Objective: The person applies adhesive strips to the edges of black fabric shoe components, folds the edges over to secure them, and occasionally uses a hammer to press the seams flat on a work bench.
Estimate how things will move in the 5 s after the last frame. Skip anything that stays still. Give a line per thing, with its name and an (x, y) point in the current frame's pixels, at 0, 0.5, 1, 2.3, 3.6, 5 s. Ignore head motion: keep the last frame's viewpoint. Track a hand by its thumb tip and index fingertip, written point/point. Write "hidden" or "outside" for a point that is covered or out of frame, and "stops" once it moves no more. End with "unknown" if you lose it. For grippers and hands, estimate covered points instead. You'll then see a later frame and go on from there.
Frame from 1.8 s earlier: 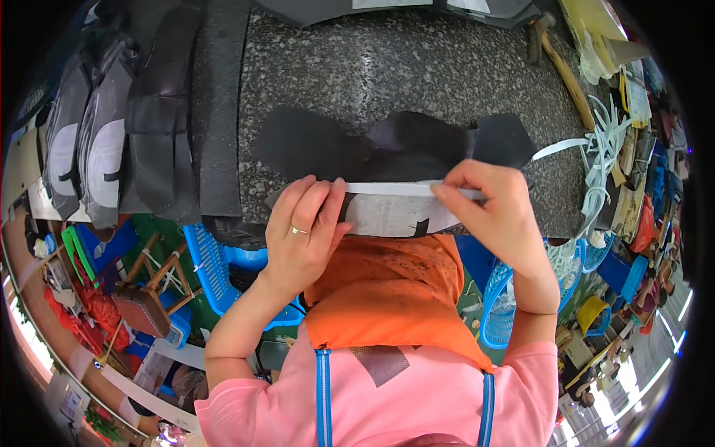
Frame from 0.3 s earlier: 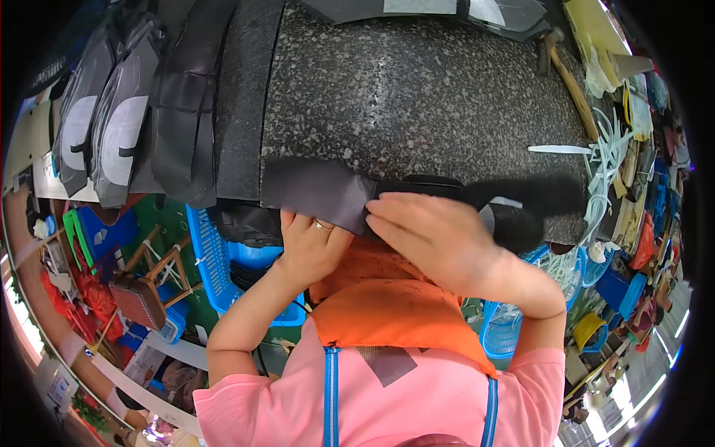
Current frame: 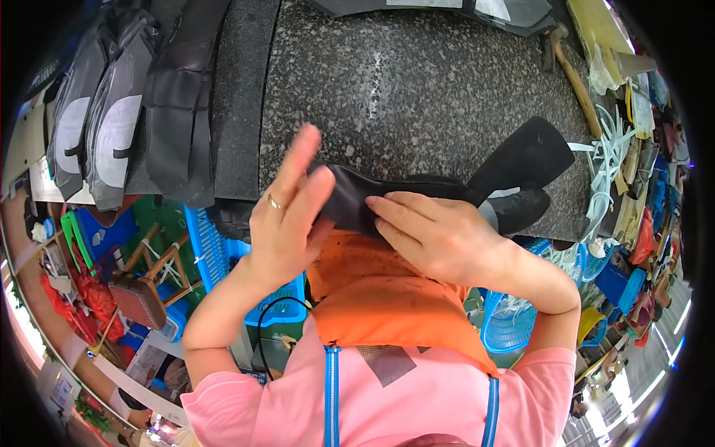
black shoe upper piece with grey lining: (397, 201) (412, 206) (437, 203) stops
left hand: (334, 205)/(337, 171) (381, 251)/(399, 186) (445, 219)/(461, 199) (398, 217)/(410, 200) (408, 233)/(423, 213) (405, 213)/(409, 199)
right hand: (405, 241)/(384, 220) (408, 253)/(401, 231) (492, 228)/(494, 195) (472, 227)/(495, 186) (448, 245)/(445, 224) (435, 210)/(423, 204)

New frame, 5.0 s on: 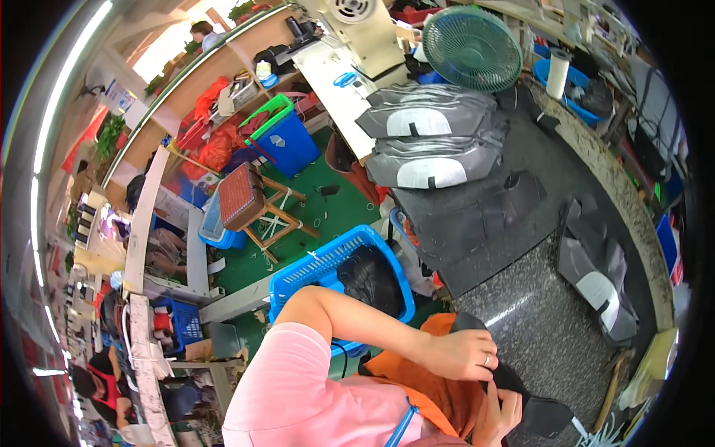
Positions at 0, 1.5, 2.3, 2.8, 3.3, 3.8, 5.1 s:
black shoe upper piece with grey lining: (505, 380) (495, 218) stops
black shoe upper piece with grey lining: (595, 279) (602, 287) (536, 352) (583, 334) (569, 291) stops
white adhesive strip: hidden (572, 428) (539, 416) (529, 428) (519, 429) (538, 400) (504, 369)
left hand: (478, 380)/(487, 374) (580, 302)/(604, 301) (509, 361)/(546, 357) (550, 327)/(589, 317) (493, 410)/(511, 401) (500, 393)/(507, 386) (465, 397)/(502, 390)
right hand: (490, 392)/(492, 382) (557, 412)/(562, 408) (520, 407)/(528, 405) (515, 413)/(522, 415) (495, 411)/(509, 410) (581, 437)/(590, 437) (521, 401)/(520, 410)

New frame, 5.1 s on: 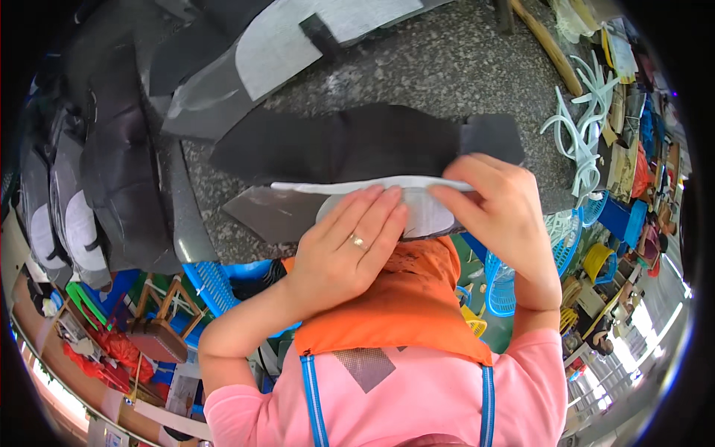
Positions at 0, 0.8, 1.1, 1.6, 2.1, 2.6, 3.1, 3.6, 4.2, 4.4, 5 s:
black shoe upper piece with grey lining: (374, 173) (364, 177) (367, 194) (363, 222) (395, 222) (401, 211) (412, 196) (405, 211) (397, 218) (383, 225) (122, 200)
white adhesive strip: (374, 183) (372, 188) (331, 199) (406, 203) (485, 209) hidden hidden hidden hidden hidden hidden
left hand: (384, 249)/(402, 213) (392, 238)/(397, 216) (329, 233)/(330, 218) (285, 242)/(305, 210) (380, 243)/(392, 206) (413, 235)/(431, 212) (420, 221)/(437, 201) (385, 235)/(389, 220) (372, 258)/(384, 238) (326, 267)/(340, 242) (111, 144)/(58, 131)
right hand: (444, 185)/(458, 188) (445, 169)/(464, 109) (390, 228)/(374, 189) (389, 263)/(376, 243) (425, 278)/(416, 258) (469, 218)/(480, 182) (503, 180)/(515, 155) (427, 231)/(424, 210) (414, 248)/(414, 235) (411, 251)/(416, 243) (488, 174)/(485, 165)

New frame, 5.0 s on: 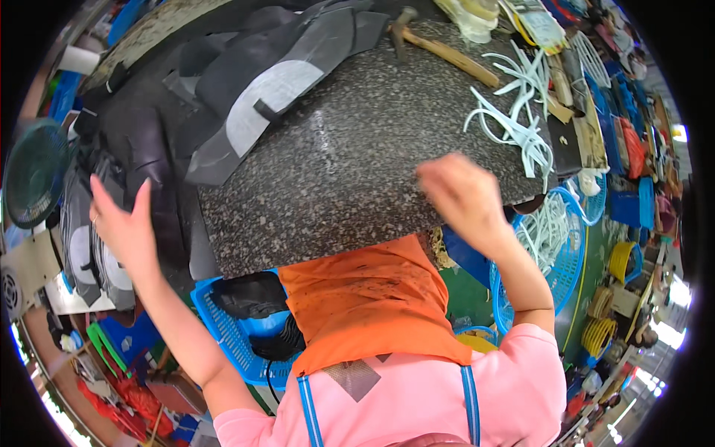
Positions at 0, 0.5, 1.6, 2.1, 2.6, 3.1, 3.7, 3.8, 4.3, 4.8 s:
black shoe upper piece with grey lining: (266, 84) (348, 200) (328, 206) (330, 210) (342, 212) (335, 221) (335, 245) (341, 245) (333, 240) (345, 212)
white adhesive strip: hidden (494, 116) (351, 250) (337, 228) (355, 219) (348, 224) hidden hidden hidden (399, 158)
left hand: (153, 180)/(115, 162) (349, 242)/(361, 201) (322, 267)/(314, 263) (317, 265)/(310, 235) (372, 256)/(369, 225) (369, 258)/(367, 239) (303, 272)/(283, 244) (294, 270)/(273, 236) (347, 284)/(318, 225) (329, 242)/(328, 221)
right hand: (429, 183)/(425, 177) (515, 116)/(508, 112) (370, 265)/(367, 243) (367, 220)/(378, 214) (411, 195)/(420, 189) (387, 181)/(378, 135) (358, 272)/(336, 259) (361, 273)/(338, 258) (368, 259)/(344, 238) (389, 241)/(365, 221)

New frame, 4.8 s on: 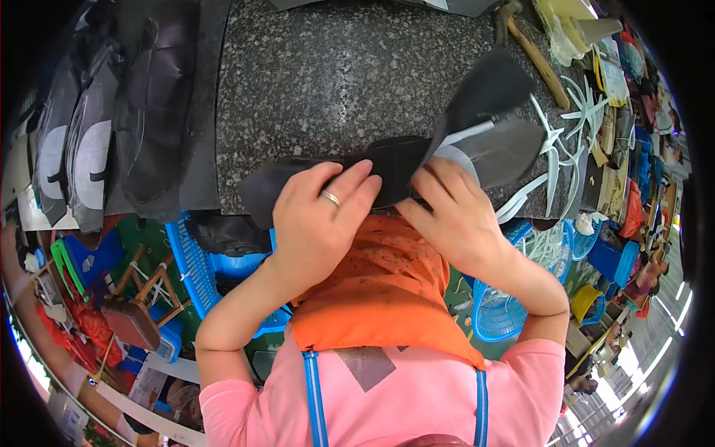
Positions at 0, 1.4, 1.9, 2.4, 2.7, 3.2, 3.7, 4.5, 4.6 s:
black shoe upper piece with grey lining: (393, 170) (397, 158) (406, 162) (400, 160) (402, 159) (404, 164) (390, 161) (395, 166) (395, 166)
left hand: (359, 198)/(369, 174) (428, 178)/(443, 160) (405, 195)/(417, 165) (394, 207)/(395, 179) (395, 191)/(392, 176) (367, 211)/(400, 182) (354, 205)/(373, 170) (367, 218)/(391, 187) (364, 220)/(387, 189)
right hand: (423, 215)/(406, 186) (474, 151)/(480, 135) (450, 192)/(459, 144) (421, 171)/(418, 164) (424, 180)/(419, 171) (437, 200)/(434, 178) (386, 205)/(398, 188) (418, 207)/(414, 185) (415, 204)/(413, 186)

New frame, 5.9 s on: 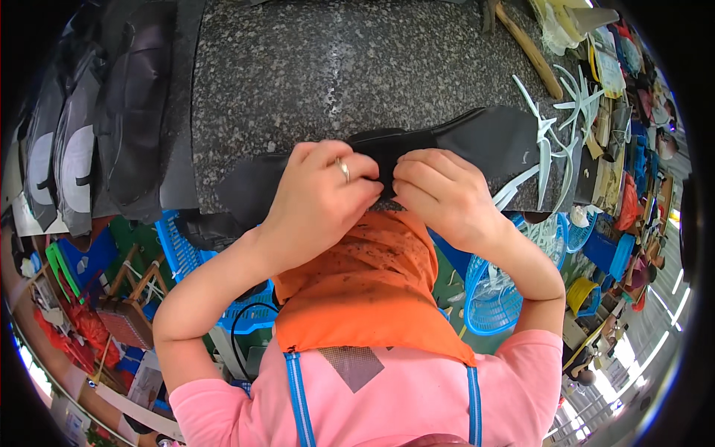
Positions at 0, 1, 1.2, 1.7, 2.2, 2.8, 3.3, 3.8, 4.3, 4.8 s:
black shoe upper piece with grey lining: (382, 159) (379, 167) (373, 165) (379, 167) (363, 160) (359, 85) (120, 118) stops
black shoe upper piece with grey lining: outside outside outside outside outside outside outside (368, 136) (337, 118) (378, 125)
black shoe upper piece with grey lining: hidden hidden hidden hidden hidden hidden hidden (307, 16) (306, 2) (258, 18)
white adhesive strip: hidden hidden hidden hidden hidden hidden hidden (555, 102) (418, 152) (501, 119)
left hand: (363, 205)/(374, 184) (346, 209)/(355, 197) (347, 205)/(350, 195) (349, 206)/(363, 183) (340, 203)/(354, 184) (342, 184)/(340, 127) (313, 8)/outside (342, 182)/(383, 166) (239, 57)/(238, 31) (324, 150)/(341, 100)
right hand: (403, 203)/(404, 190) (395, 222)/(392, 204) (378, 208)/(383, 186) (380, 227)/(378, 212) (392, 196)/(385, 178) (416, 169)/(397, 146) (477, 215)/(460, 195) (548, 126)/(535, 116) (422, 167)/(423, 156) (503, 137)/(508, 124)

